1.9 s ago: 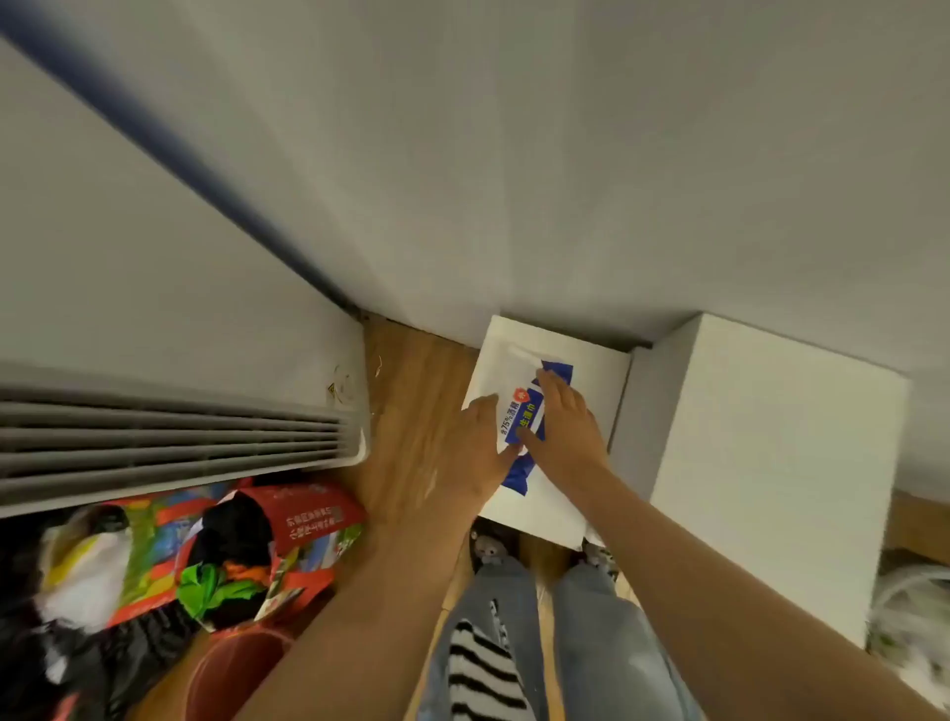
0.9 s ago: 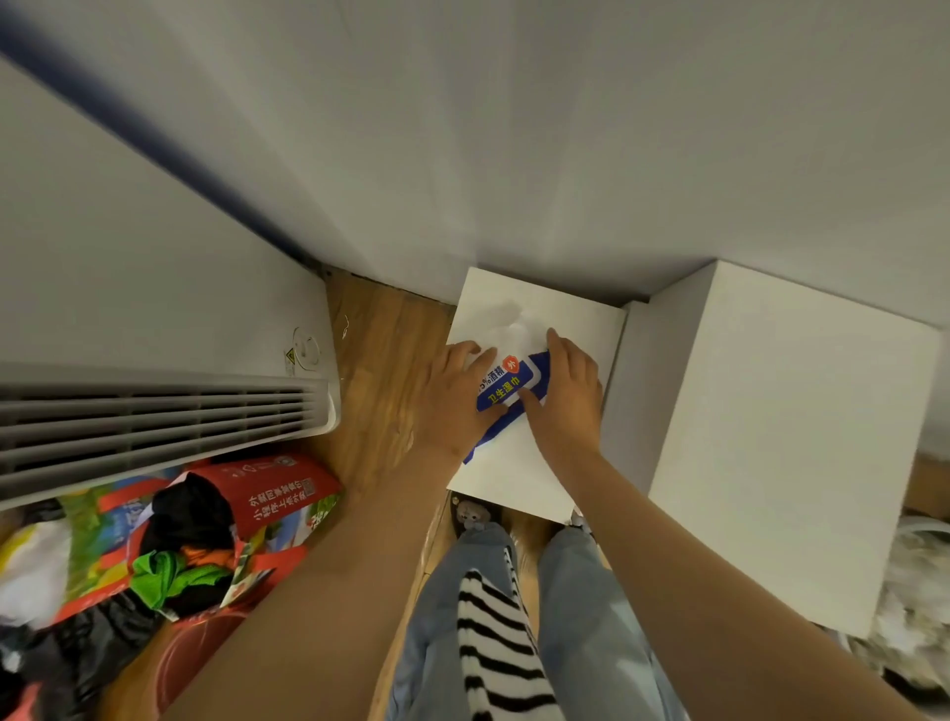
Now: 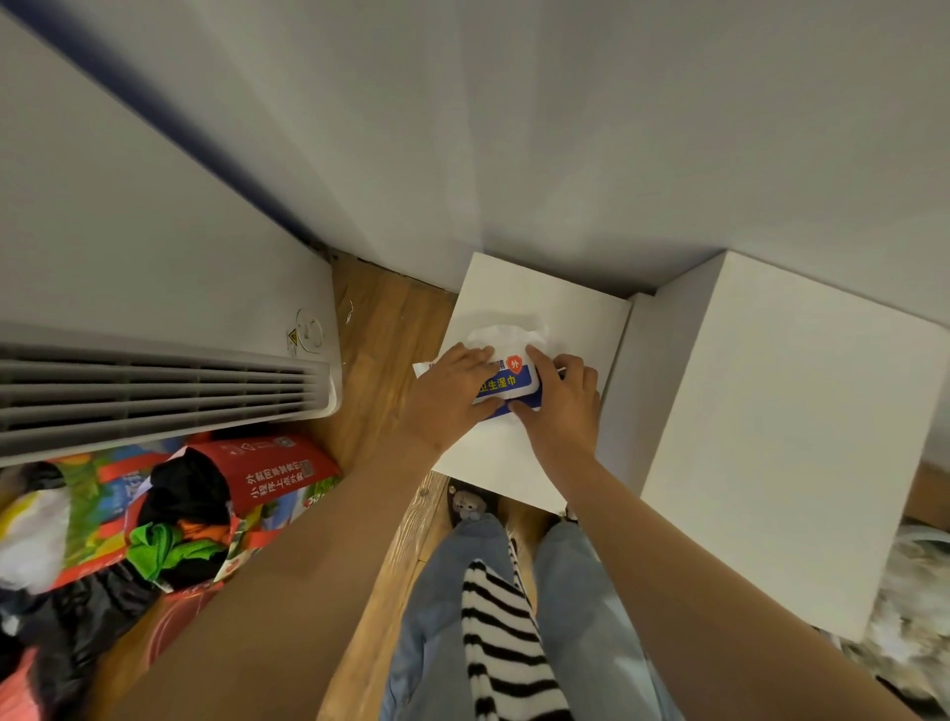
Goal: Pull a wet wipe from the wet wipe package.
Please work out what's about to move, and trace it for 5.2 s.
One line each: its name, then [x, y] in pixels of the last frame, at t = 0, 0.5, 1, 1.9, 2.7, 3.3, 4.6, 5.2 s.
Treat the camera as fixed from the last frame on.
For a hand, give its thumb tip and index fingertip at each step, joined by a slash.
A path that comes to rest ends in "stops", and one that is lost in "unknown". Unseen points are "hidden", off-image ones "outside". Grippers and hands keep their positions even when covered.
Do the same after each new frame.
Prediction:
blue and white wet wipe package: [500, 379] [498, 386] [491, 389] [491, 385] [478, 394] [474, 394] [477, 395] [482, 393]
left hand: [501, 388]/[496, 343] [488, 368]/[483, 344] [470, 358]/[456, 328] [494, 400]/[484, 386] [462, 399]/[452, 392] [460, 400]/[451, 392] [459, 400]/[450, 385] [467, 401]/[457, 391]
right hand: [515, 394]/[537, 349] [516, 397]/[534, 353] [507, 400]/[517, 371] [492, 385]/[494, 388] [488, 391]/[501, 379] [489, 395]/[497, 373] [484, 395]/[484, 371] [498, 389]/[513, 357]

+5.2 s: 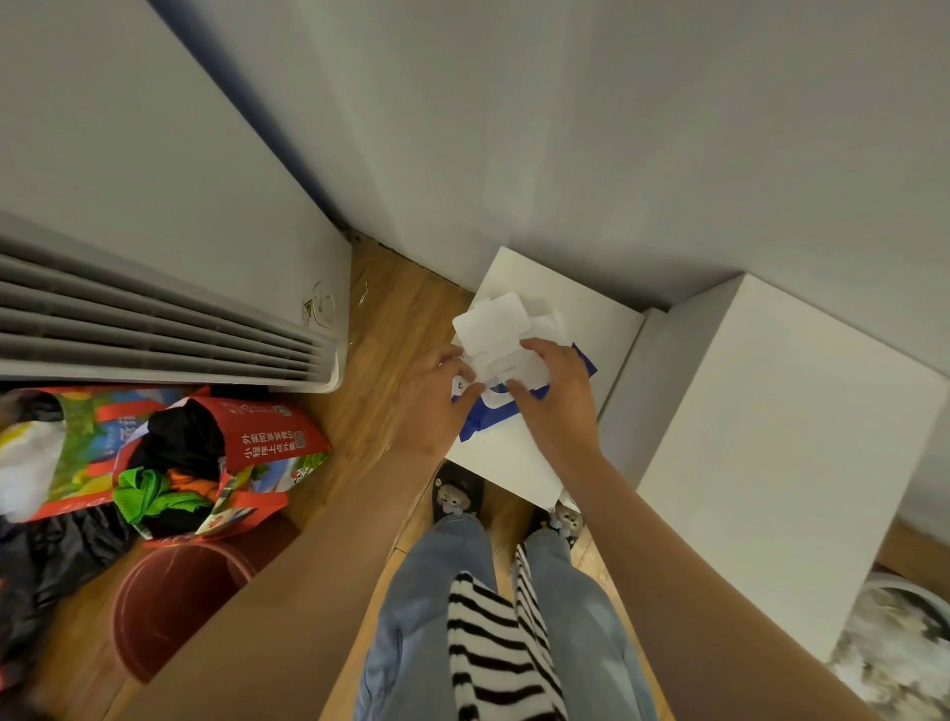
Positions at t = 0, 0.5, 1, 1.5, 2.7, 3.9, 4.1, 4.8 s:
blue and white wet wipe package: [493, 379] [492, 382] [497, 380] [495, 376] [513, 368] [521, 369] [518, 374] [583, 391]
white wet wipe: [512, 375] [521, 375] [562, 348] [548, 353] [562, 354] [596, 352] [597, 354] [784, 306]
left hand: [477, 384]/[468, 374] [478, 382]/[467, 373] [479, 382]/[468, 377] [478, 380]/[469, 368] [521, 385]/[494, 353] [530, 396]/[518, 367] [541, 420]/[524, 375] [684, 351]/[673, 291]
right hand: [510, 376]/[528, 349] [521, 369]/[523, 366] [587, 330]/[592, 325] [557, 349]/[557, 342] [560, 361]/[563, 345] [597, 359]/[611, 334] [600, 362]/[610, 335] [811, 334]/[805, 271]

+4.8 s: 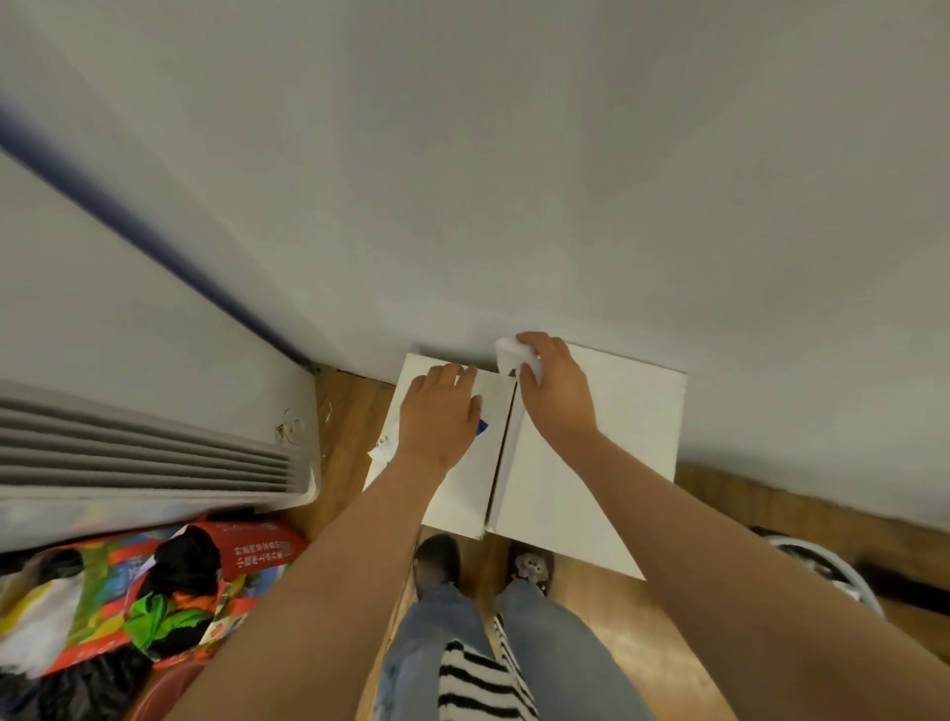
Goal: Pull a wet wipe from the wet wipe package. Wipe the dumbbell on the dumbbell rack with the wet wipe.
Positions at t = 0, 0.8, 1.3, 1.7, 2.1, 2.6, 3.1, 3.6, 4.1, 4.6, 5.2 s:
white wet wipe: [517, 357] outside hidden hidden hidden hidden hidden hidden hidden hidden hidden
left hand: [476, 392]/[470, 361] outside unknown
right hand: [532, 368]/[521, 337] outside unknown

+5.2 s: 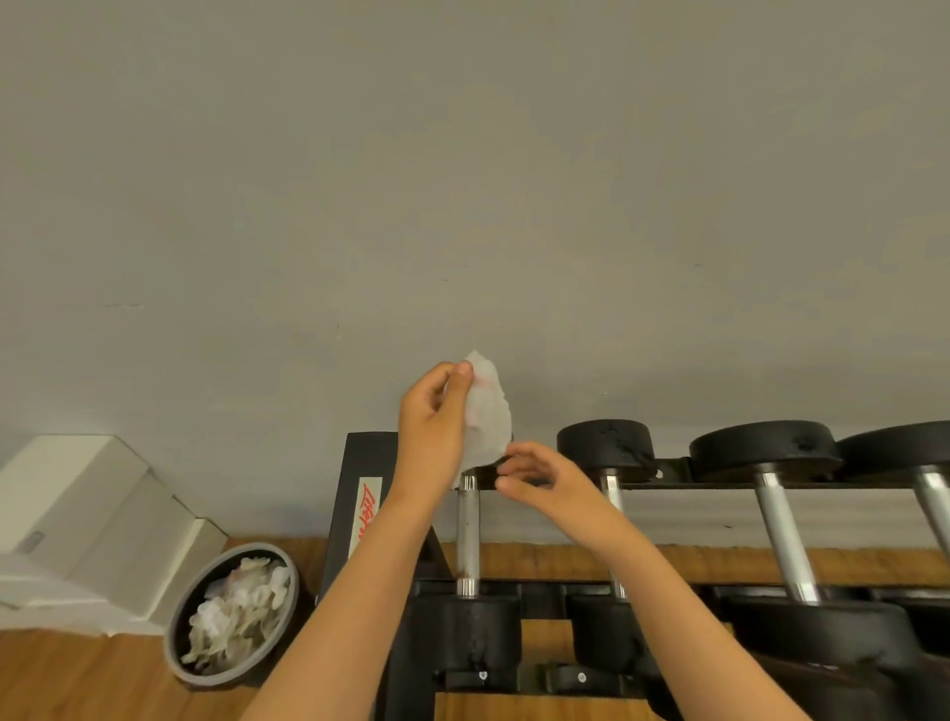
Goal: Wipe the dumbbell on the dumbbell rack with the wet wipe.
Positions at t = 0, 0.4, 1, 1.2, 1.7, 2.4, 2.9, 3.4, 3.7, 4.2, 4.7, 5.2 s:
white wet wipe: [484, 412] [453, 435] [500, 455] [502, 462] [507, 461] [485, 428] [490, 446] [496, 456] [482, 465] [476, 436] [492, 440] [491, 434]
left hand: [463, 362]/[480, 393] [392, 354]/[409, 380] [393, 404]/[410, 438] [417, 399]/[435, 422] [503, 410]/[508, 412] [471, 414]/[484, 385] [473, 435]/[473, 411] [469, 439]/[480, 442] [462, 442]/[469, 440] [460, 531]/[450, 510] [448, 534]/[442, 522] [450, 536]/[448, 526]
right hand: [494, 480]/[496, 451] [521, 458]/[509, 458] [593, 406]/[569, 425] [581, 398]/[569, 437] [515, 394]/[507, 403] [529, 416]/[501, 415] [517, 439]/[508, 413] [508, 429]/[513, 440] [488, 460]/[482, 444] [472, 462]/[466, 415] [478, 477]/[481, 434] [468, 492]/[494, 417]

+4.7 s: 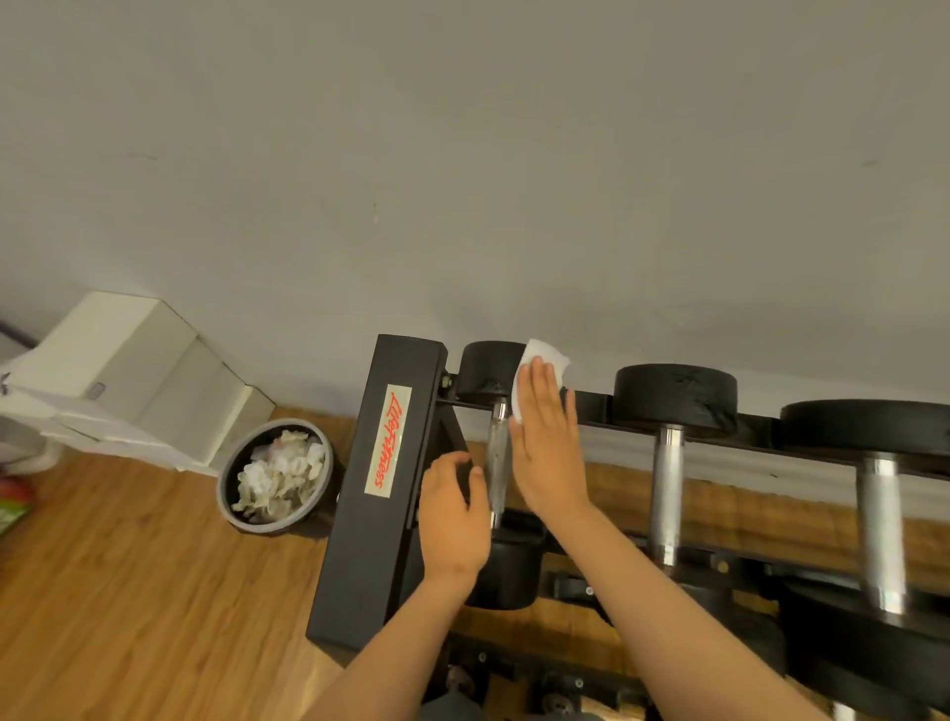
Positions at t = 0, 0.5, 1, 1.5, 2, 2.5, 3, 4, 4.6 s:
white wet wipe: [539, 372] [538, 362] [558, 375] [559, 398] [557, 379] [541, 369] [493, 345] [491, 353] [465, 367]
left hand: [475, 466]/[470, 451] [476, 467]/[475, 456] [477, 469]/[480, 463] [476, 471]/[477, 465] [475, 471]/[476, 465] [475, 469]/[480, 468] [474, 468]/[477, 468] [535, 400]/[502, 332] [514, 407]/[468, 341]
right hand: [517, 412]/[527, 362] [503, 422]/[545, 343] [529, 431]/[566, 353] [522, 442]/[557, 372] [498, 412]/[564, 355] [471, 434]/[535, 366] [454, 398]/[476, 337] [492, 487]/[504, 464] [507, 494]/[519, 465]

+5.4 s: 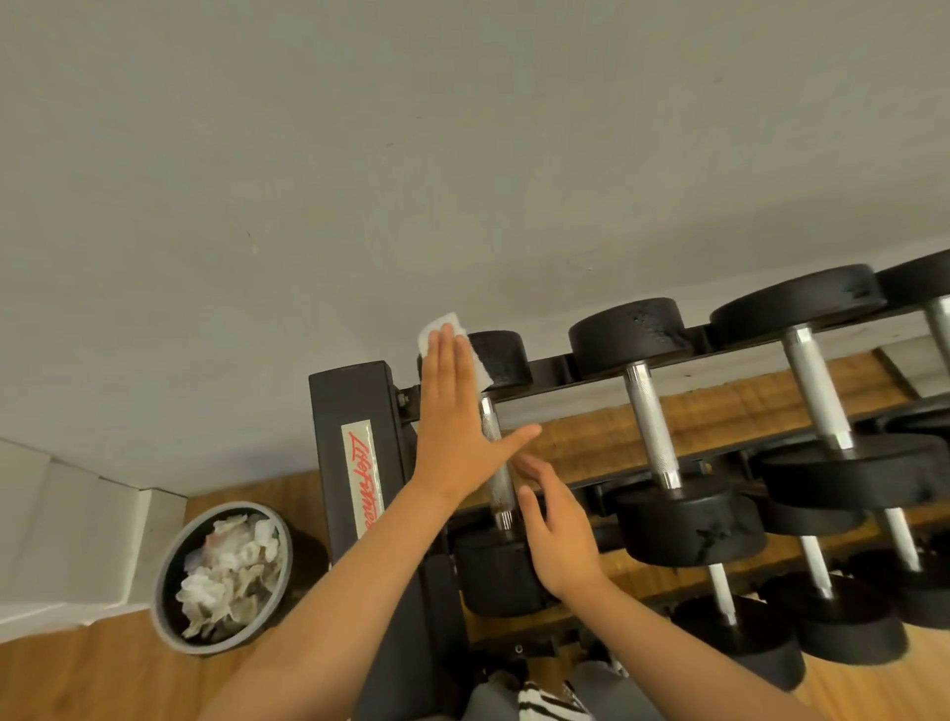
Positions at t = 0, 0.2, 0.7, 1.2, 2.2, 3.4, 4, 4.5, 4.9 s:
white wet wipe: [451, 348] [489, 339] [439, 364] [427, 408] [488, 420] [489, 428] [483, 418] [472, 423] [472, 420]
left hand: [540, 423]/[460, 332] [550, 419]/[508, 335] [512, 394]/[433, 335] [497, 415]/[430, 372] [487, 401]/[488, 412] [465, 424]/[469, 415] [481, 401]/[470, 407] [471, 406]/[471, 416] [472, 404]/[474, 413]

